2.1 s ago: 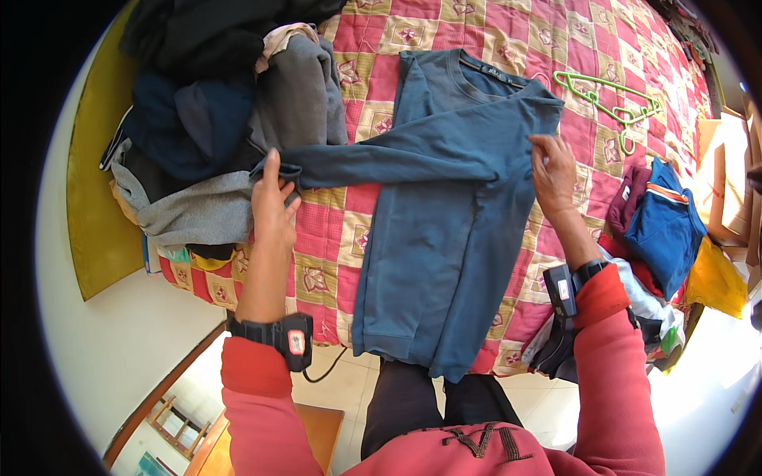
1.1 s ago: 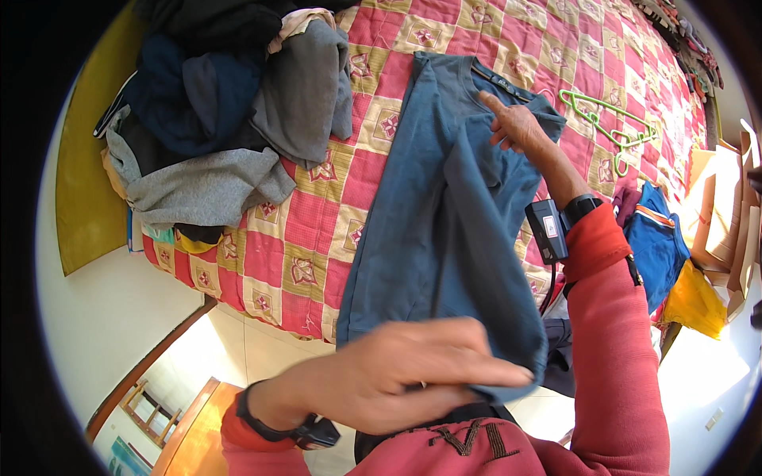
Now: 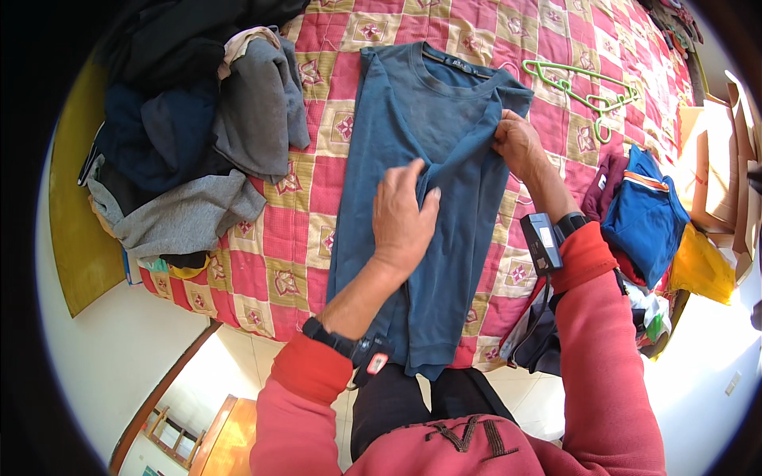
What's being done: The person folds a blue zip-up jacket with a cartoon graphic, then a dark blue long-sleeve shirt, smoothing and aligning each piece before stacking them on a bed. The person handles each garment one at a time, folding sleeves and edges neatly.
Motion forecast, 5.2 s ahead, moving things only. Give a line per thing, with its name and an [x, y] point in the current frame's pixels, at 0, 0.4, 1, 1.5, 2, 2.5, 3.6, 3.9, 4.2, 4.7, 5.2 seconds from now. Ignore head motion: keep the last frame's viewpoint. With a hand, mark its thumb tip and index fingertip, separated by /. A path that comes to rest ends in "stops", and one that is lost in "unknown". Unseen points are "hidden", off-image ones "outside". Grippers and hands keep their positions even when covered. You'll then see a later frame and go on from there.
left hand: [435, 195]/[425, 169] [435, 194]/[433, 178] [408, 190]/[414, 175] [436, 181]/[422, 160] [416, 175]/[415, 168] [398, 160]/[402, 168] [408, 253]/[404, 253] [410, 271]/[405, 272] [418, 318]/[410, 308] [427, 301]/[422, 293] [421, 319]/[418, 310]
right hand: [493, 130]/[490, 117] [507, 137]/[504, 114] [502, 123]/[494, 102] [489, 123]/[489, 117] [477, 108]/[480, 114] [478, 103]/[476, 100] [457, 295]/[464, 280] [451, 305]/[458, 296] [453, 322]/[461, 316] [450, 330]/[457, 323] [443, 336]/[451, 328]

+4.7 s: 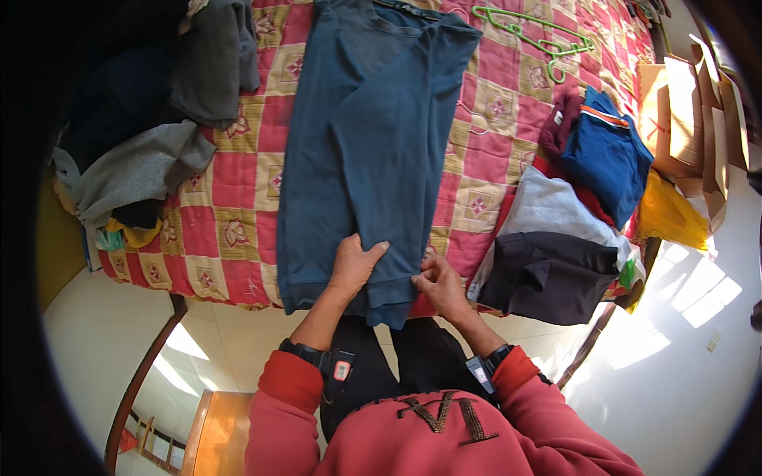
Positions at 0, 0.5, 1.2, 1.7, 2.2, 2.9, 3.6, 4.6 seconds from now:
dark blue long-sleeve shirt: [369, 152] [368, 155] [368, 156] [367, 159] [368, 162] [367, 157] [367, 156] [369, 130]
left hand: [384, 244]/[379, 238] [379, 263]/[377, 257] [362, 294]/[353, 304] [363, 294]/[353, 304] [364, 290]/[354, 299] [355, 264]/[348, 247] [349, 218]/[341, 220] [339, 143]/[350, 117]
right hand: [413, 278]/[419, 270] [405, 285]/[414, 276] [402, 294]/[410, 289] [402, 295]/[412, 291] [400, 299]/[410, 294] [408, 255]/[413, 244] [382, 156]/[390, 123] [394, 149]/[396, 125]

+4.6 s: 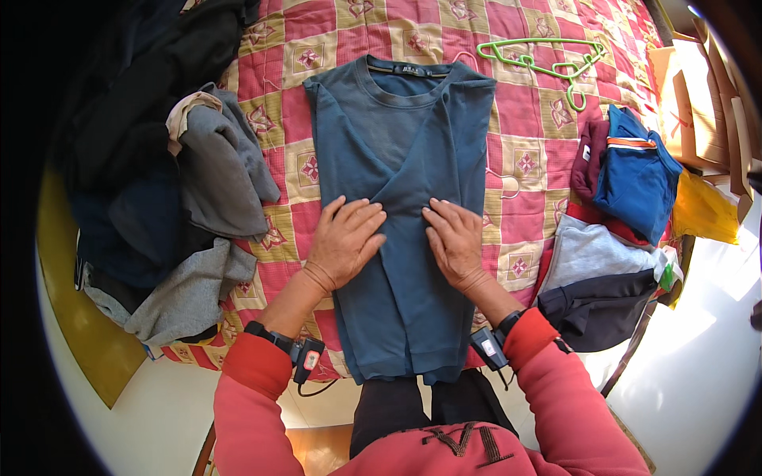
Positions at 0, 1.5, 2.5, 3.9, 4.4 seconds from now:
dark blue long-sleeve shirt: [402, 217] [401, 228] [403, 230] [405, 256] [403, 264]
left hand: [376, 237]/[380, 207] [320, 119]/[318, 96] [331, 123]/[317, 115] [324, 198]/[344, 188] [341, 219]/[335, 176]
right hand: [430, 229]/[428, 206] [457, 129]/[467, 117] [452, 135]/[464, 110] [470, 205]/[453, 195] [454, 218]/[450, 189]

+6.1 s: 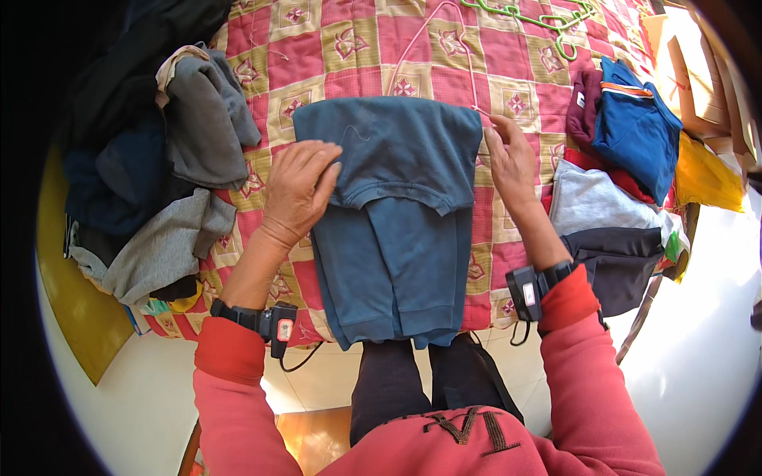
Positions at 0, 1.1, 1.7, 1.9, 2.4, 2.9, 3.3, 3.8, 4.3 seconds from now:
right hand: [488, 131]/[486, 123] [453, 128]/[465, 105] [473, 124]/[471, 100] [482, 114]/[486, 105] [467, 184]/[480, 162] [428, 137]/[448, 104] [429, 141]/[451, 105] [431, 144]/[452, 108] unknown

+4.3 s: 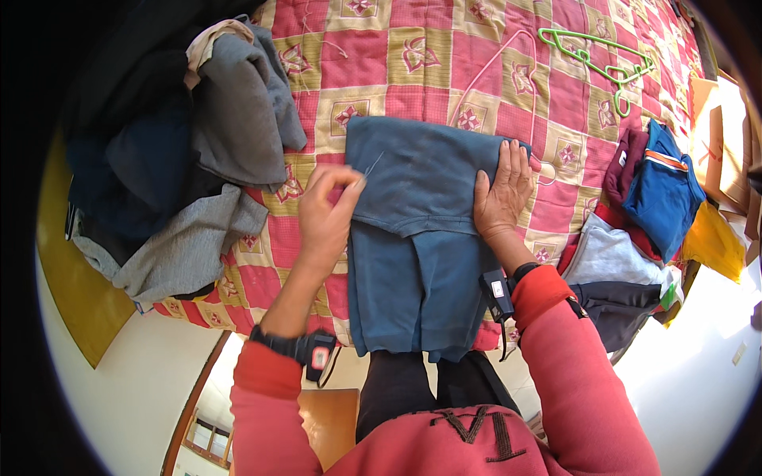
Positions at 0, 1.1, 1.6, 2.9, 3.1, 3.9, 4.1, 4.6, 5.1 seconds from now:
dark blue long-sleeve shirt: hidden [428, 240] [425, 234] [422, 270] [423, 273] [421, 285] [422, 286] [420, 281] [420, 278]
left hand: [358, 189]/[354, 187] [351, 153]/[354, 136] [369, 127]/[366, 110] [362, 316]/[369, 306] [354, 320]/[362, 309] [377, 327]/[372, 308] [395, 269]/[385, 232] [389, 262]/[381, 226] [388, 253]/[381, 220]

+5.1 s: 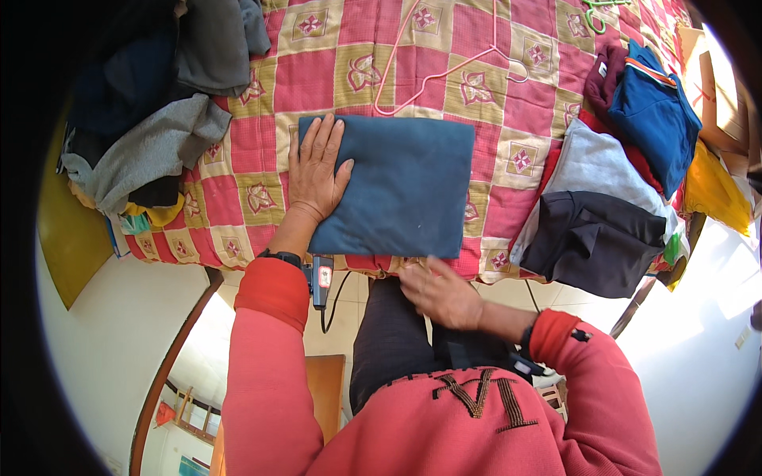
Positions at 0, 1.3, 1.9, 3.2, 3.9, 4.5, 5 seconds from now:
dark blue long-sleeve shirt: [385, 187] [382, 180] [391, 178] [423, 140] stops
left hand: [350, 160]/[341, 122] [364, 234]/[360, 220] [309, 125]/[314, 115] [339, 180]/[337, 165] [411, 230]/[416, 232] [399, 240]/[405, 233] [407, 224]/[406, 216]
right hand: [424, 311]/[414, 292] [452, 141]/[450, 115] [494, 181]/[488, 172] [461, 228]/[463, 226] [452, 227]/[453, 225] [499, 153]/[504, 136] [444, 88]/[440, 54]

